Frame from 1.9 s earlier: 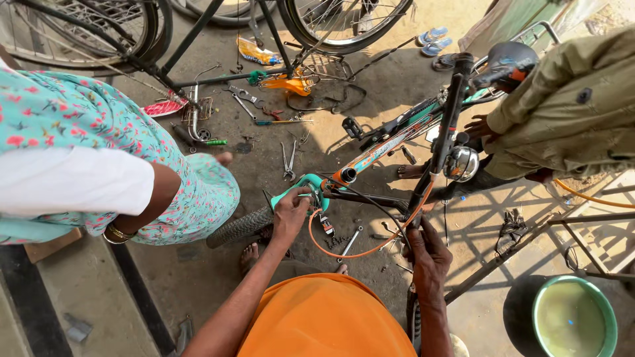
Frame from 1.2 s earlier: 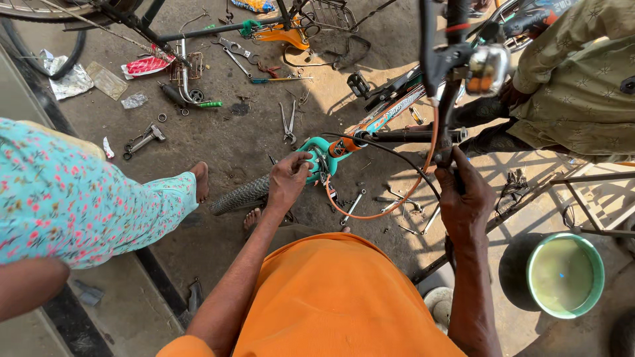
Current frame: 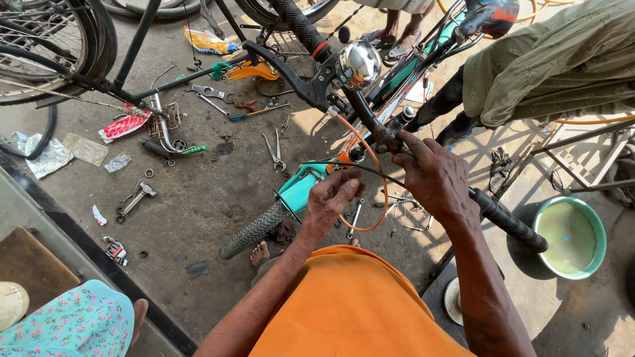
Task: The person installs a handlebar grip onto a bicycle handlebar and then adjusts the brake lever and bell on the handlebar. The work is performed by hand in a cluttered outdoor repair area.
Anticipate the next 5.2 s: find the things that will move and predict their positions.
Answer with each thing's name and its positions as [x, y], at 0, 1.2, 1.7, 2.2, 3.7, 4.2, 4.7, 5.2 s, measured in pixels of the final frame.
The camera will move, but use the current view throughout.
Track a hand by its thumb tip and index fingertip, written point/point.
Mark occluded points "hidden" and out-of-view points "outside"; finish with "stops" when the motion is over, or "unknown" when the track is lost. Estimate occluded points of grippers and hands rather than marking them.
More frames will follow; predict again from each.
black handlebar with stem and bell: [391, 137] [426, 150] [423, 176] [434, 184] [400, 169] [416, 164] [418, 162] [424, 166]
left hand: [354, 184]/[360, 177] [341, 167]/[347, 164] [331, 178]/[341, 186] [338, 177]/[343, 176] [400, 180]/[411, 135] [432, 173]/[427, 158] [433, 172]/[430, 159] [438, 174]/[429, 178]
right hand: [397, 159]/[403, 132] [436, 180]/[437, 165] [427, 197]/[430, 181] [435, 203]/[441, 188] [414, 191]/[414, 168] [430, 195]/[427, 176] [436, 190]/[433, 174] [442, 191]/[446, 178]

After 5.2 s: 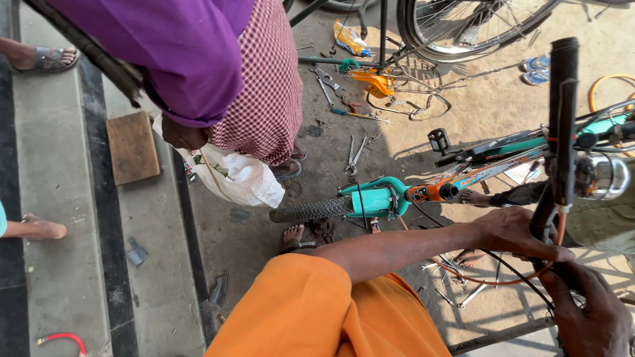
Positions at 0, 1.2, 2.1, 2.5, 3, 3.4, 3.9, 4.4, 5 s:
black handlebar with stem and bell: [544, 243] [486, 188] [438, 212] hidden hidden hidden [465, 257] [491, 251] [482, 221]
dark ribbed oil bottle: [264, 101] [264, 101] [264, 101] [264, 101] [267, 100] [251, 109] [325, 120] [398, 99] [378, 125]
left hand: [565, 259]/[541, 258] [507, 191]/[505, 192] [405, 135]/[418, 130] [259, 109]/[258, 114] [276, 95]/[273, 103] [261, 108]/[257, 108] [309, 126]/[323, 111] [367, 96]/[400, 74] [354, 123]/[381, 104]
right hand: [549, 280]/[560, 269] [440, 257]/[451, 251] [423, 217]/[429, 214] unknown

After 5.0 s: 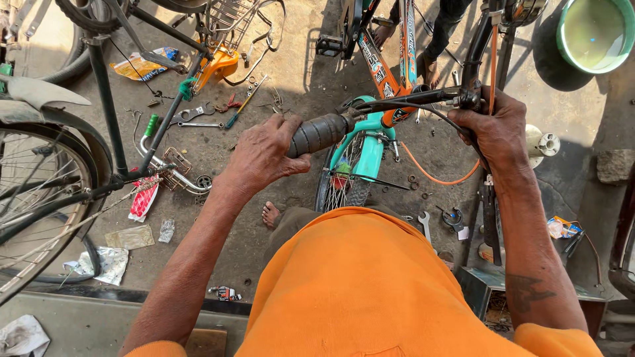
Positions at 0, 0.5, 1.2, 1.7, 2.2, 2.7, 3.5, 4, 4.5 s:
black handlebar with stem and bell: [470, 97] [469, 109] [469, 112] [466, 109] [463, 108] [463, 108] [456, 106] [457, 106] [449, 106]
left hand: [303, 161]/[295, 121] [312, 158]/[306, 120] [311, 156]/[303, 126] [307, 158]/[298, 124] [316, 158]/[309, 122] [308, 158]/[300, 124] [316, 155]/[308, 118] [311, 161]/[297, 121] [306, 160]/[295, 126]
right hand: [451, 114]/[458, 103] [450, 124]/[458, 114] [449, 127]/[456, 115] [447, 125]/[455, 112] [445, 126]/[453, 114] [446, 125]/[452, 112] [440, 122]/[447, 110] [441, 122]/[447, 111] [433, 123]/[439, 110]

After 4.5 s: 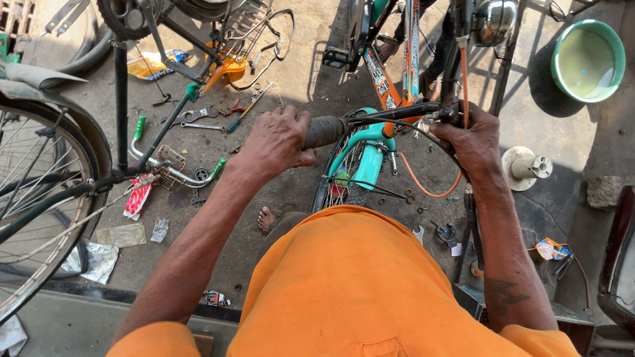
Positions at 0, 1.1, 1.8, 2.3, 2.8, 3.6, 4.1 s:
black handlebar with stem and bell: [449, 113] [469, 98] [469, 107] [466, 106] [462, 108] [460, 104] [459, 104]
dark ribbed oil bottle: [319, 133] [290, 152] [321, 143] [325, 145] [317, 143] [323, 145] [315, 144]
left hand: [307, 158]/[298, 124] [287, 178]/[274, 148] [320, 167]/[302, 140] [322, 170]/[305, 144] [315, 168]/[298, 139] [322, 170]/[304, 143] [315, 171]/[295, 142]
right hand: [432, 129]/[438, 116] [451, 115]/[461, 93] [451, 124]/[461, 102] [449, 122]/[458, 101] [447, 123]/[455, 103] [444, 120]/[453, 101] [443, 120]/[452, 100]

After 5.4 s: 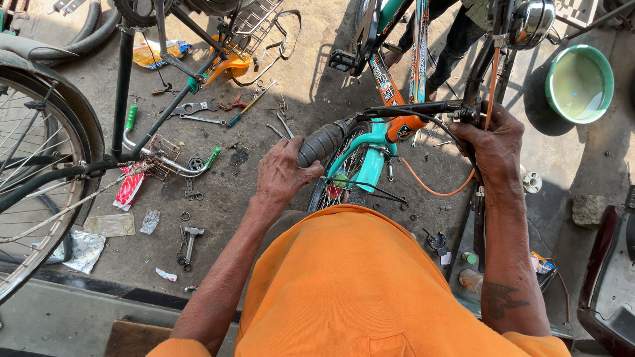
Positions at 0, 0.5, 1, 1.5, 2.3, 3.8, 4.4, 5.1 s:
black handlebar with stem and bell: [469, 113] [462, 113] [460, 115] [457, 115] [469, 116] [460, 115] [456, 112] [457, 109]
dark ribbed oil bottle: [320, 144] [337, 140] [336, 140] [331, 139] [252, 154] [338, 129] [358, 139] [353, 138]
left hand: [317, 168]/[301, 140] [333, 165]/[320, 137] [334, 163]/[320, 136] [326, 163]/[311, 138] [256, 160]/[255, 161] [332, 152]/[321, 119] [353, 161]/[343, 126] [346, 163]/[338, 129]
right hand: [452, 126]/[462, 109] [448, 127]/[456, 109] [445, 128]/[454, 111] [443, 129]/[451, 111] [454, 125]/[461, 119] [444, 126]/[452, 115] [443, 123]/[449, 112] [443, 120]/[450, 109]

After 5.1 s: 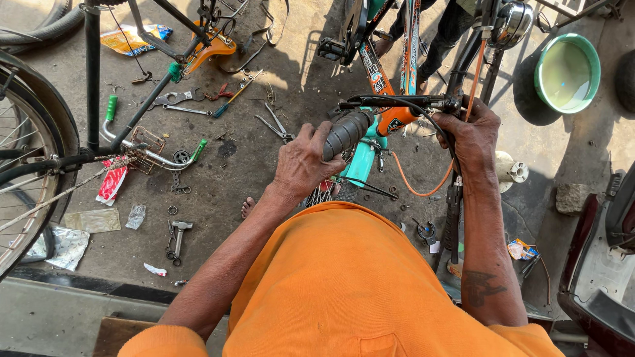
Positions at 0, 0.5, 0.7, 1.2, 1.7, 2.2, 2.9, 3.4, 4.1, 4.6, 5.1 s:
black handlebar with stem and bell: [451, 104] [448, 105] [448, 106] [460, 117] [469, 137] [470, 140] [464, 132] [462, 126] [455, 122] [452, 120] [460, 121]
dark ribbed oil bottle: [344, 134] [344, 126] [344, 125] [294, 137] [326, 116] [358, 99] [342, 94] [346, 100] [332, 99] [349, 95] [323, 93]
left hand: [337, 159]/[328, 124] [344, 153]/[328, 115] [343, 153]/[326, 119] [290, 157]/[276, 137] [310, 133]/[304, 106] [342, 107]/[344, 81] [330, 103]/[330, 74] [329, 108]/[330, 81] [317, 110]/[315, 82] [335, 110]/[330, 86] [311, 97]/[309, 77]
right hand: [437, 116]/[443, 104] [433, 117]/[440, 104] [432, 118]/[441, 106] [443, 130]/[454, 116] [452, 155]/[470, 136] [451, 156]/[473, 136] [446, 149]/[466, 126] [444, 145]/[463, 122] [440, 142]/[456, 119] [437, 142]/[453, 116] [443, 141]/[459, 117]

